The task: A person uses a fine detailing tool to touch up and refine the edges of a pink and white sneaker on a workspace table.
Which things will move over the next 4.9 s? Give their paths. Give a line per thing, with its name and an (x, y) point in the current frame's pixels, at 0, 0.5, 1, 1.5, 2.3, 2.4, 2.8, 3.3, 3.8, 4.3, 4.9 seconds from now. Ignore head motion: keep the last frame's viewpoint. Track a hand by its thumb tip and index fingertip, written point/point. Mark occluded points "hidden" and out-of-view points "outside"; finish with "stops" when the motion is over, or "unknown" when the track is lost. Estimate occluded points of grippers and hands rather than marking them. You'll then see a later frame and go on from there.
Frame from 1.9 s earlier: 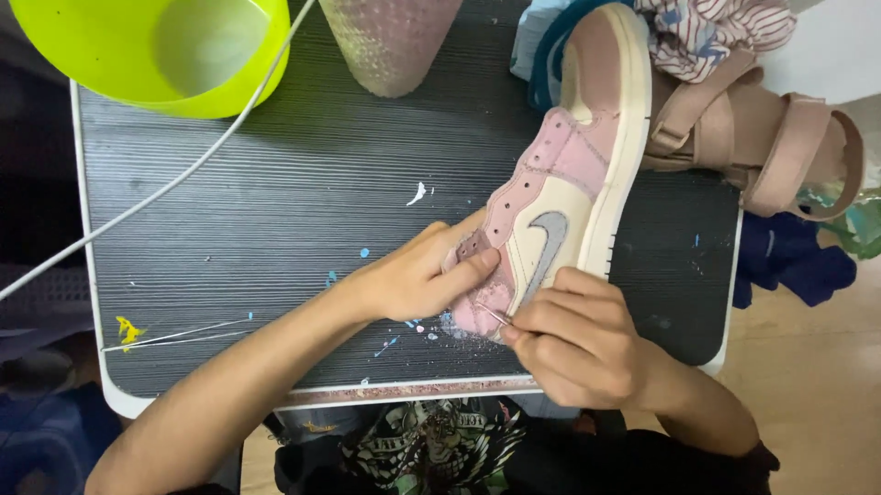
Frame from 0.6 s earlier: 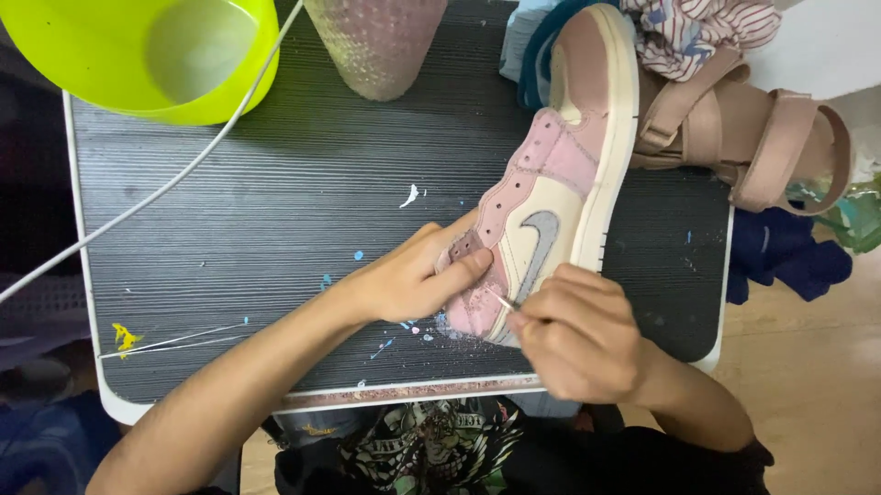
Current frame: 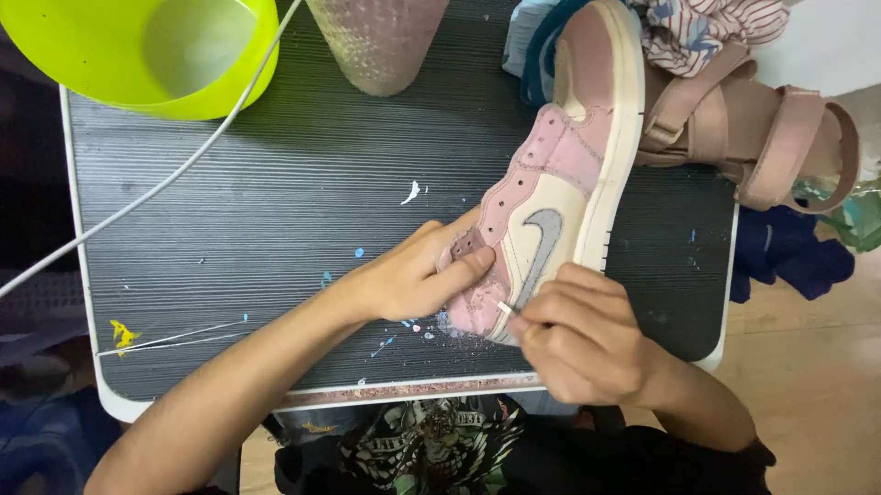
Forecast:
pink and white sneaker: (556, 186) (557, 187) (556, 189) (556, 190) (567, 207) (567, 207) (570, 201) (563, 191) stops
thin metal detailing tool: (512, 312) (523, 298) (517, 307) (520, 300) (548, 333) (552, 334) (538, 314) (526, 307) (518, 306) (514, 298) (513, 296)
left hand: (491, 254)/(508, 248) (492, 254)/(505, 249) (492, 256)/(510, 245) (491, 256)/(499, 254) outside outside (499, 226)/(498, 185) (507, 250)/(520, 227) (504, 247)/(513, 241) stops
right hand: (507, 314)/(538, 344) (515, 304)/(546, 329) (512, 312)/(543, 336) (514, 309)/(546, 331) (520, 316)/(549, 338) (520, 313)/(550, 340) (527, 305)/(529, 333) (529, 307)/(532, 328) (526, 307)/(528, 332) (524, 306)/(524, 326) (526, 313)/(522, 331)

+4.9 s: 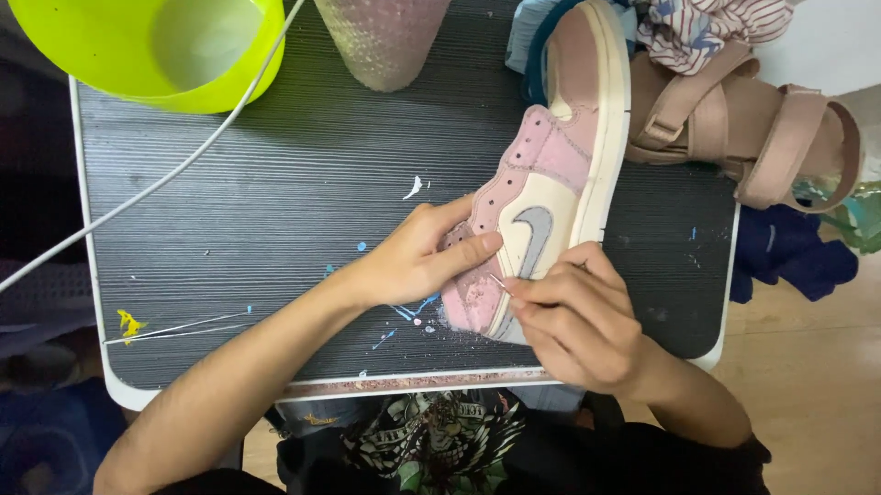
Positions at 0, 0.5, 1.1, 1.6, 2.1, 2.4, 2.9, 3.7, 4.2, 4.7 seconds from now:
thin metal detailing tool: (505, 286) (501, 293) (501, 289) (500, 300) (492, 314) (510, 321) (595, 105) (586, 324) (509, 323) (492, 322)
right hand: (518, 303)/(514, 321) (509, 305)/(507, 322) (511, 304)/(509, 321) (497, 314)/(500, 333) (494, 331)/(495, 345) (520, 336)/(514, 344) outside (588, 363)/(558, 310) (503, 319)/(516, 342) (490, 322)/(535, 351)

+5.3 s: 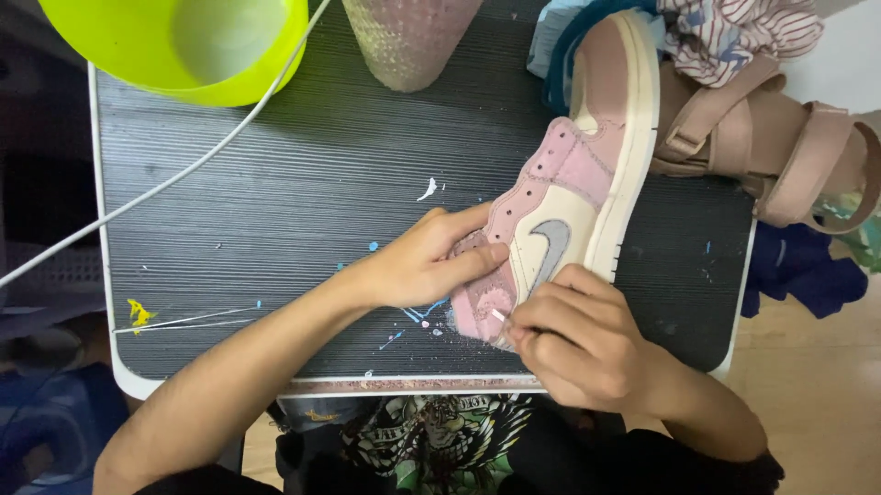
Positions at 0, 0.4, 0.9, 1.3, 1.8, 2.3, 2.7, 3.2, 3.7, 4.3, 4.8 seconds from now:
left hand: (504, 250)/(524, 235) (503, 250)/(524, 235) (502, 249)/(523, 235) (503, 249)/(522, 234) (499, 254)/(514, 247) (504, 250)/(506, 249) (499, 249)/(505, 249) (508, 247)/(533, 220) (500, 248)/(496, 254) (505, 249)/(508, 246) (501, 248)/(506, 250)
right hand: (510, 324)/(550, 354) (499, 336)/(543, 360) (500, 330)/(539, 355) (499, 338)/(536, 356) (503, 334)/(525, 361) (501, 330)/(524, 354) (506, 328)/(521, 351) (504, 329)/(531, 350) (500, 332)/(520, 357) (496, 334)/(537, 357) (502, 321)/(521, 348)

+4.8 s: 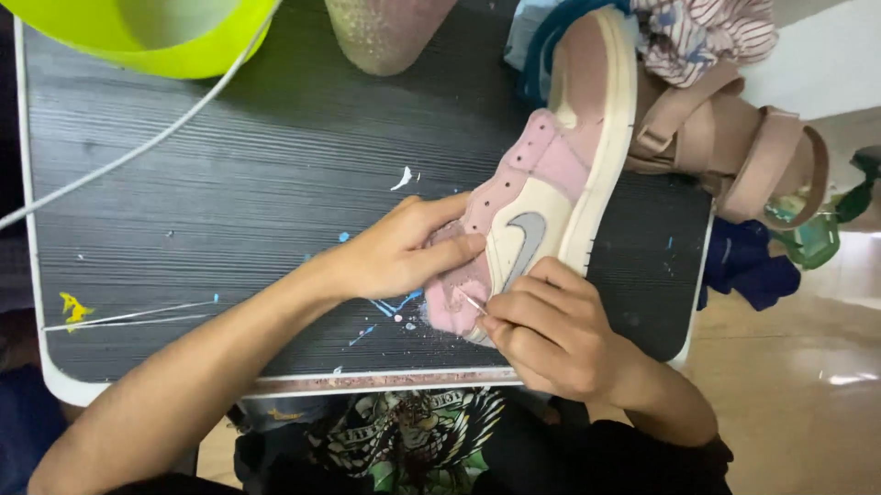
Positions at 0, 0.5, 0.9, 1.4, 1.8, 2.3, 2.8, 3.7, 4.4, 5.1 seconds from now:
pink and white sneaker: (549, 187) (549, 189) (549, 187) (550, 189) (550, 190) (549, 188) (549, 189) (549, 191) (551, 206) (561, 230)
thin metal detailing tool: (482, 309) (480, 314) (477, 328) (479, 322) (476, 315) (480, 319) (485, 316) (491, 321) (596, 348) (588, 339)
left hand: (480, 241)/(484, 244) (481, 235)/(483, 237) (483, 236)/(479, 239) (481, 240)/(477, 244) (482, 235)/(484, 237) (482, 239)/(484, 241) (483, 243)/(502, 229) (482, 245)/(490, 240) (474, 242)/(466, 157) (433, 324)/(391, 223)
right hand: (482, 315)/(500, 341) (478, 318)/(501, 343) (478, 327)/(501, 348) (479, 321)/(499, 345) (476, 322)/(493, 344) (483, 324)/(502, 350) (488, 323)/(522, 353) (488, 331)/(531, 356) (543, 321)/(565, 321) (557, 284)/(580, 287)

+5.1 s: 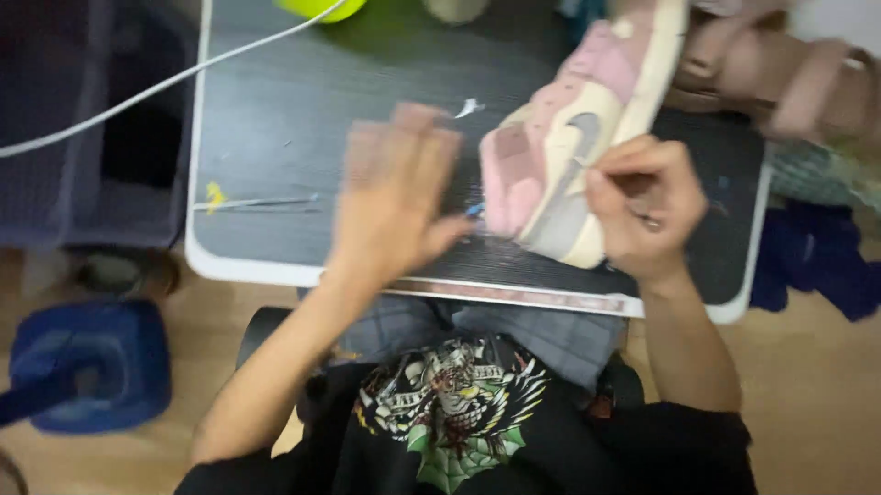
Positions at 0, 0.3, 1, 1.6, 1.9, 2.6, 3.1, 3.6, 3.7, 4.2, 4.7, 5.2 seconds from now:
pink and white sneaker: (595, 117) (595, 117) (579, 126) (601, 100) (594, 105) (595, 114) (594, 109) (595, 108) (597, 105) (593, 107) (595, 114) (600, 113)
thin metal detailing tool: (617, 193) (713, 205) (696, 146) (681, 92) stops
white toothbrush: hidden hidden (627, 132) (698, 155) (624, 185) (566, 216) (557, 222) (574, 214) (622, 162) (593, 192) (570, 174) (700, 132)
left hand: (483, 220)/(452, 135) (491, 214)/(479, 105) (501, 180)/(503, 169) (553, 165)/(515, 181) (552, 166)/(509, 178) (549, 167)/(543, 192) (548, 166)/(506, 177) (544, 166)/(500, 175) (544, 165)/(492, 178) (541, 165)/(495, 170) (537, 130)/(528, 197) (536, 130)/(538, 201)
right hand: (594, 172)/(615, 174) (662, 173)/(646, 171) (629, 186)/(651, 168) (737, 196)/(720, 190) (643, 215)/(640, 229) (589, 181)/(622, 228) (584, 195)/(607, 229) (589, 191)/(599, 224) (701, 151)/(700, 190) (623, 177)/(655, 240) (588, 135)/(600, 188) (805, 138)/(791, 203)

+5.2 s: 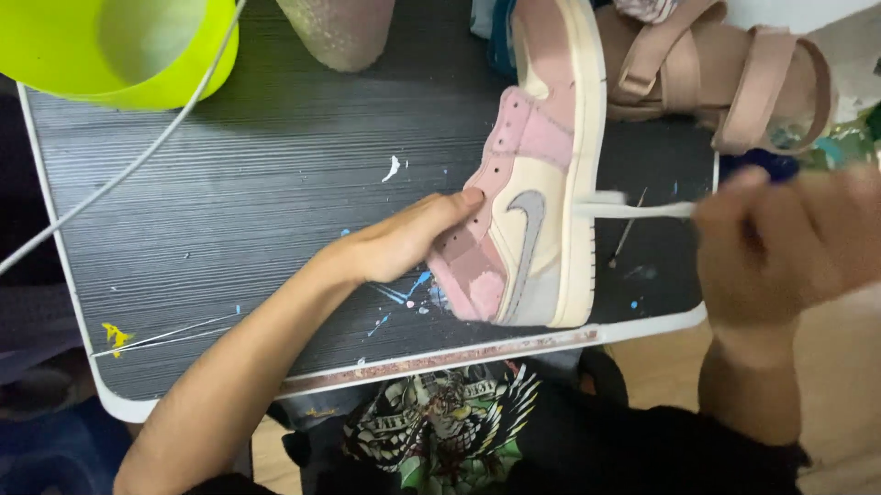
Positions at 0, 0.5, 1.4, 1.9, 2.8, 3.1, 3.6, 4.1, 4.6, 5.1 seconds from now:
thin metal detailing tool: (628, 227) (628, 227) (714, 323) (655, 308) (509, 273) (462, 294) (463, 278) (472, 268) (471, 262) (459, 262)
white toothbrush: (658, 210) (619, 203) stops
left hand: (473, 190)/(490, 261) (492, 242)/(455, 256) (487, 258)/(497, 253) (480, 254)/(492, 249) (484, 256)/(450, 266) (484, 254)/(449, 257) (484, 250)/(451, 252) (480, 251)/(447, 258) stops
right hand: (762, 166)/(755, 240) (662, 169)/(641, 174) (662, 308)/(659, 296) unknown

